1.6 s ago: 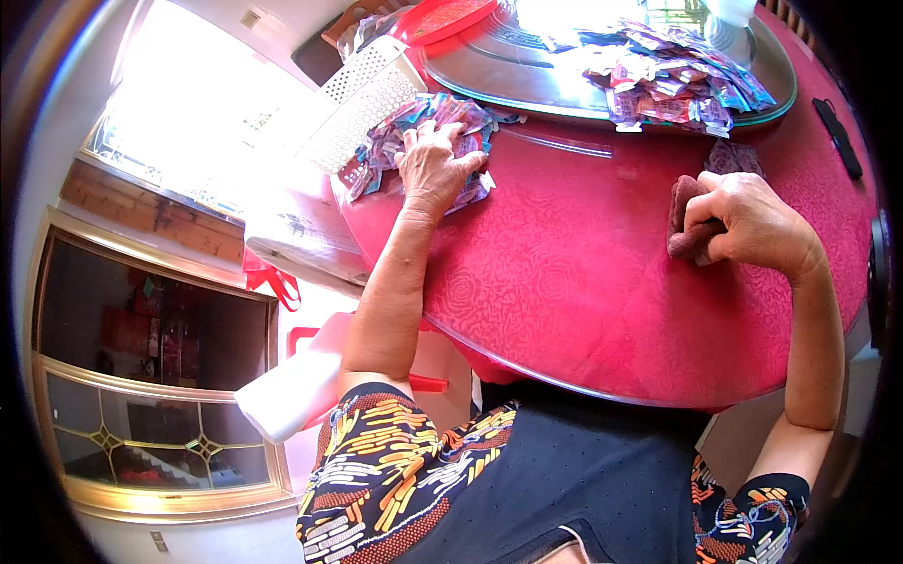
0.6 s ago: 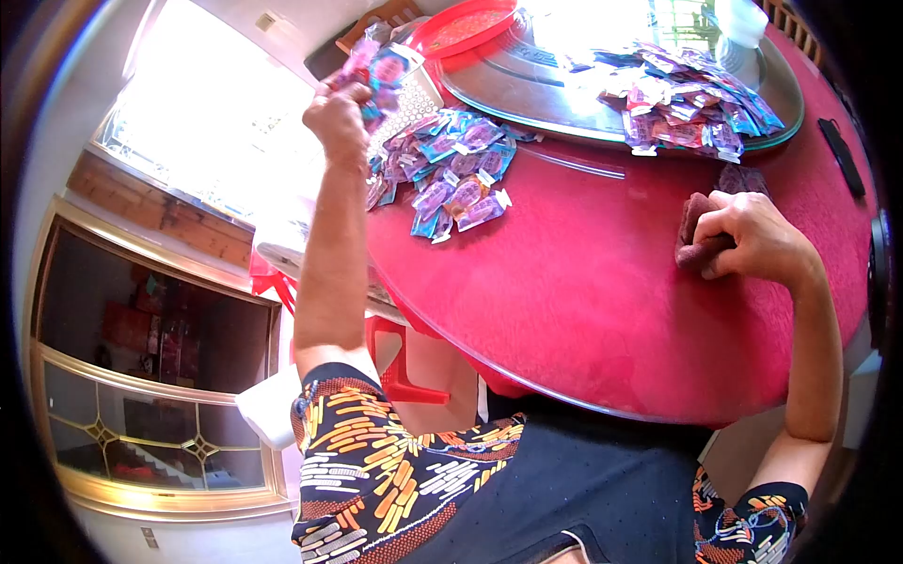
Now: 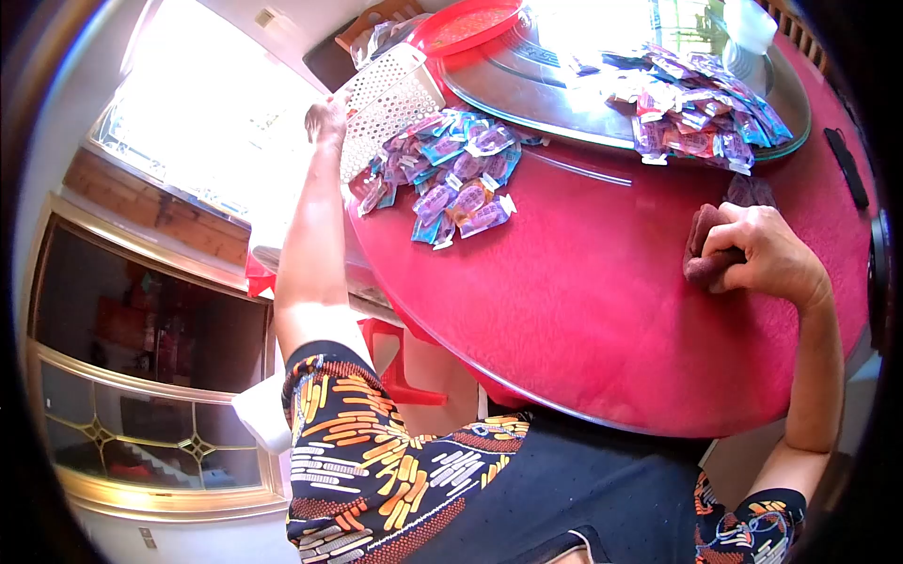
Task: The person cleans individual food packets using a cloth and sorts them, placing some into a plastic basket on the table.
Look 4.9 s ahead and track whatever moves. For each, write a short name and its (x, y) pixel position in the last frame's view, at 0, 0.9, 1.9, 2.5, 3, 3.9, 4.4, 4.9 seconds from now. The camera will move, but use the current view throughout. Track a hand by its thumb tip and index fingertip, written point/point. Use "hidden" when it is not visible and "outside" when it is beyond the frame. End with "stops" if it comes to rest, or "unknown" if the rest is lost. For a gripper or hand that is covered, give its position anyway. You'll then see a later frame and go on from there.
bunch of purple and blue packets: (388, 162) (416, 151) (396, 126) (320, 80) (375, 84) hidden hidden hidden
bunch of purple and blue packets: hidden hidden hidden (464, 177) (464, 177) (479, 166) (473, 156) (473, 155)
left hand: (351, 89)/(338, 101) (439, 159)/(423, 132) (394, 151)/(381, 125) (299, 88)/(310, 80) (322, 98)/(326, 102) (503, 203)/(455, 126) (490, 174)/(483, 132) (472, 161)/(460, 135)

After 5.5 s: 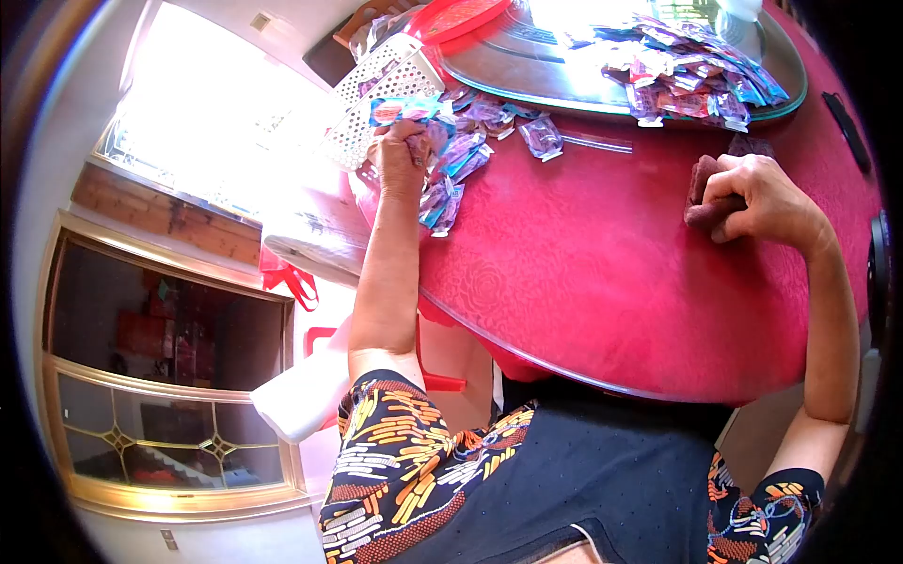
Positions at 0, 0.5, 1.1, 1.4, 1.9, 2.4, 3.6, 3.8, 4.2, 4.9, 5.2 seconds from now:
bunch of purple and blue packets: (412, 120) (315, 69) hidden hidden hidden hidden hidden hidden hidden hidden hidden
bunch of purple and blue packets: hidden (476, 121) (476, 121) (476, 121) (488, 133) (494, 136) (508, 134) (513, 136) (496, 152) (460, 148) (469, 144)
left hand: (419, 125)/(402, 124) (307, 69)/(312, 65) (394, 77)/(393, 77) (494, 98)/(455, 71) (481, 123)/(463, 121) (511, 125)/(496, 119) (547, 140)/(522, 122) (558, 143)/(530, 117) (546, 170)/(521, 141) (469, 169)/(432, 113) (474, 159)/(459, 131)

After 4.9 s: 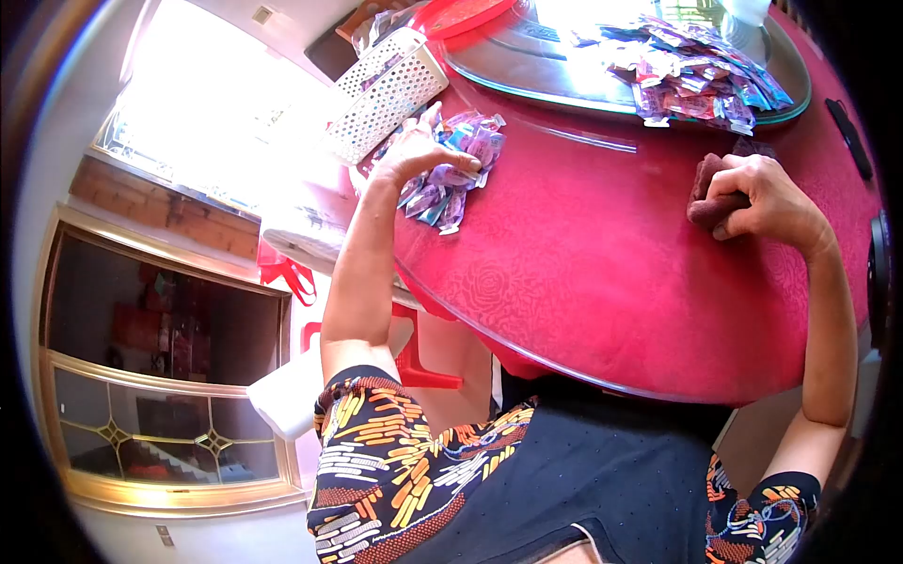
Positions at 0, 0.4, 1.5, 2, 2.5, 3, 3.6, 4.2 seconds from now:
bunch of purple and blue packets: (463, 144) (473, 139) (329, 67) hidden hidden hidden hidden hidden
blue and purple food packet: hidden (391, 143) (391, 143) (401, 135) hidden hidden hidden (439, 148)
blue and purple food packet: hidden (415, 110) (415, 110) (415, 110) (415, 110) (418, 101) (419, 109) (397, 140)
left hand: (472, 165)/(435, 108) (477, 155)/(462, 127) (316, 46)/(321, 51) (391, 131)/(383, 123) (406, 124)/(398, 111) (410, 108)/(415, 103) (416, 125)/(421, 122) (388, 130)/(375, 131)

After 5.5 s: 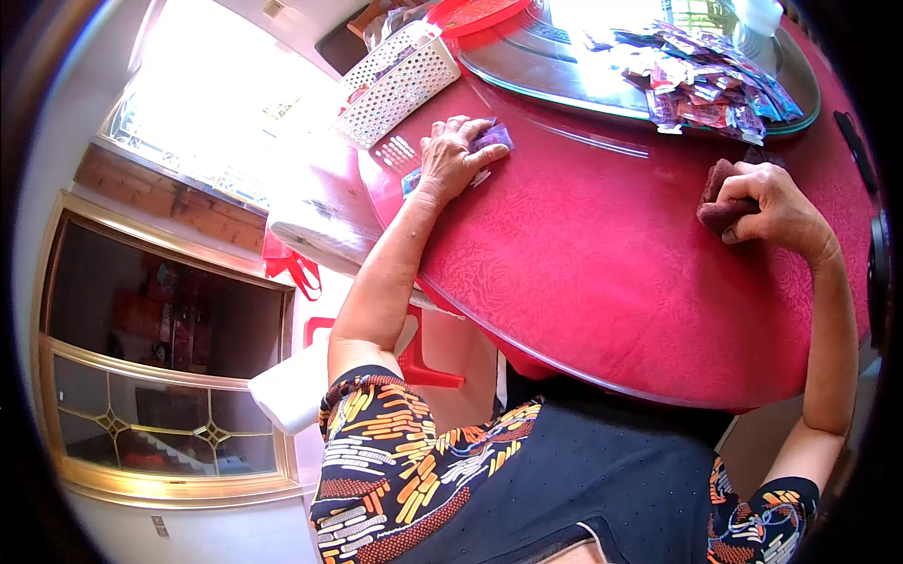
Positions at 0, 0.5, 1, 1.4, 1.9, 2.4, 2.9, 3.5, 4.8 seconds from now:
white perforated plastic basket: (392, 83) (392, 83) (392, 83) (392, 83) (392, 83) (392, 83) (392, 83) (392, 83) (413, 92)
bunch of purple and blue packets: (470, 152) (456, 168) (459, 174) (452, 183) (419, 166) (321, 75) (369, 76) hidden hidden
blue-edged food packet: hidden hidden hidden hidden hidden (353, 112) (364, 129) (378, 151) hidden
left hand: (509, 156)/(486, 125) (481, 158)/(459, 128) (497, 188)/(469, 155) (472, 181)/(454, 178) (412, 144)/(410, 146) (292, 72)/(303, 65) (347, 44)/(351, 70) (346, 96)/(346, 103) (395, 106)/(381, 115)

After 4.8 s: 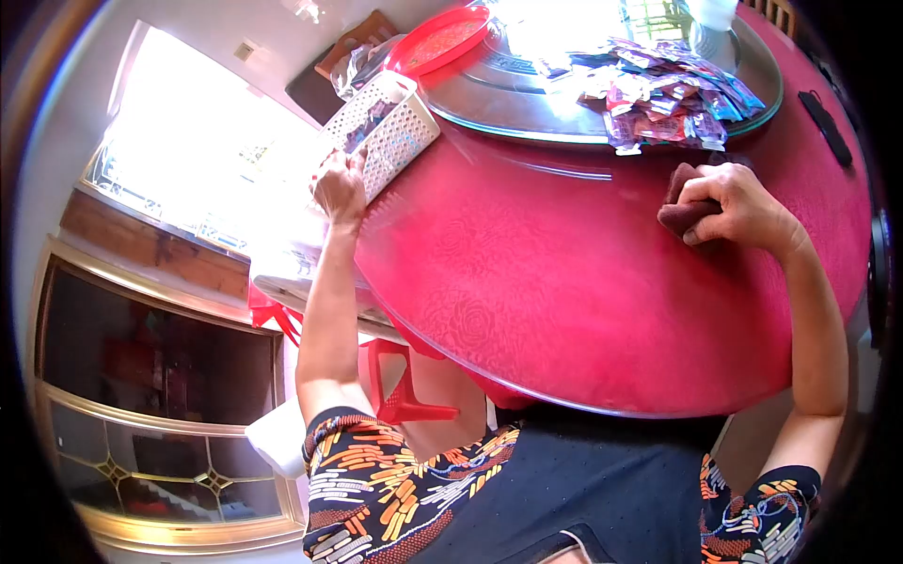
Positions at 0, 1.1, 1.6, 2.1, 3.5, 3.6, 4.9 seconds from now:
brown cloth: (683, 204) (679, 202) (697, 184) (639, 216) (659, 255) (666, 254) (709, 259)
white perforated plastic basket: (378, 137) (396, 173) stops
purple food packet: hidden hidden (646, 252) (636, 276) hidden hidden (665, 293)
left hand: (362, 153)/(350, 162) (612, 172)/(605, 153) (618, 271)/(624, 266) (611, 299)/(619, 291) (620, 292)/(635, 275) (622, 293)/(638, 277) (664, 285)/(708, 254)
right hand: (693, 240)/(688, 212) (688, 240)/(681, 213) (691, 195)/(696, 199) (642, 246)/(636, 232) (687, 222)/(645, 200) (704, 230)/(662, 199) (713, 316)/(719, 292)

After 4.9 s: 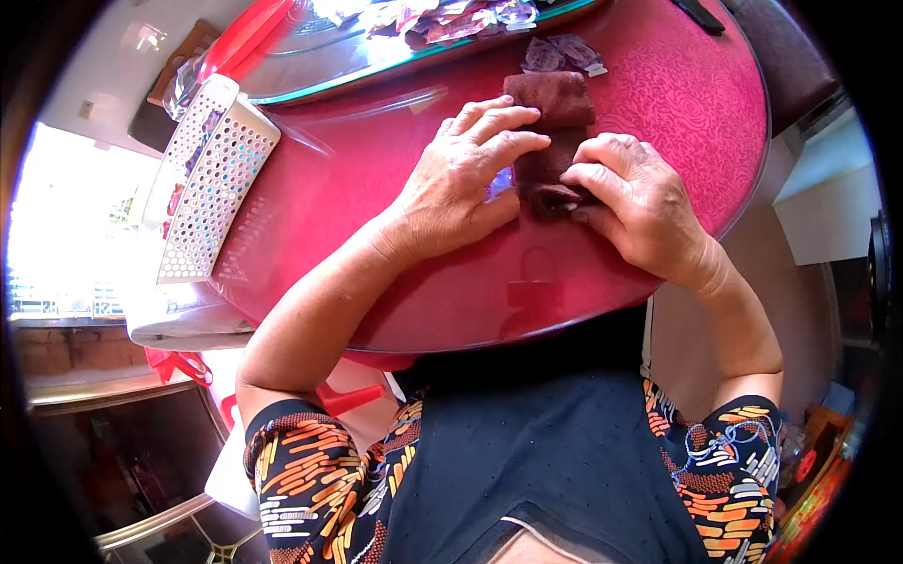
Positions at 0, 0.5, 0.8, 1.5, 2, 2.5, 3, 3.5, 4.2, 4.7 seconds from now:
brown cloth: (550, 144) (543, 124) (544, 126) (546, 122) (547, 121) (547, 132) (529, 125) (493, 101) (491, 123) (474, 171)
left hand: (504, 189)/(548, 138) (523, 170)/(522, 140) (522, 151)/(529, 114) (511, 149)/(529, 134) (515, 168)/(524, 137) (510, 162)/(517, 148) (505, 151)/(511, 132) (477, 125)/(463, 94) (455, 116)/(450, 66) (446, 182)/(447, 168)
right hand: (580, 206)/(575, 176) (562, 171)/(554, 129) (577, 143)/(568, 122) (555, 126)/(534, 63) (543, 106)/(539, 80) (565, 123)/(551, 105) (549, 147)/(539, 128) (495, 147)/(491, 90) (497, 153)/(491, 107) (496, 204)/(474, 191)

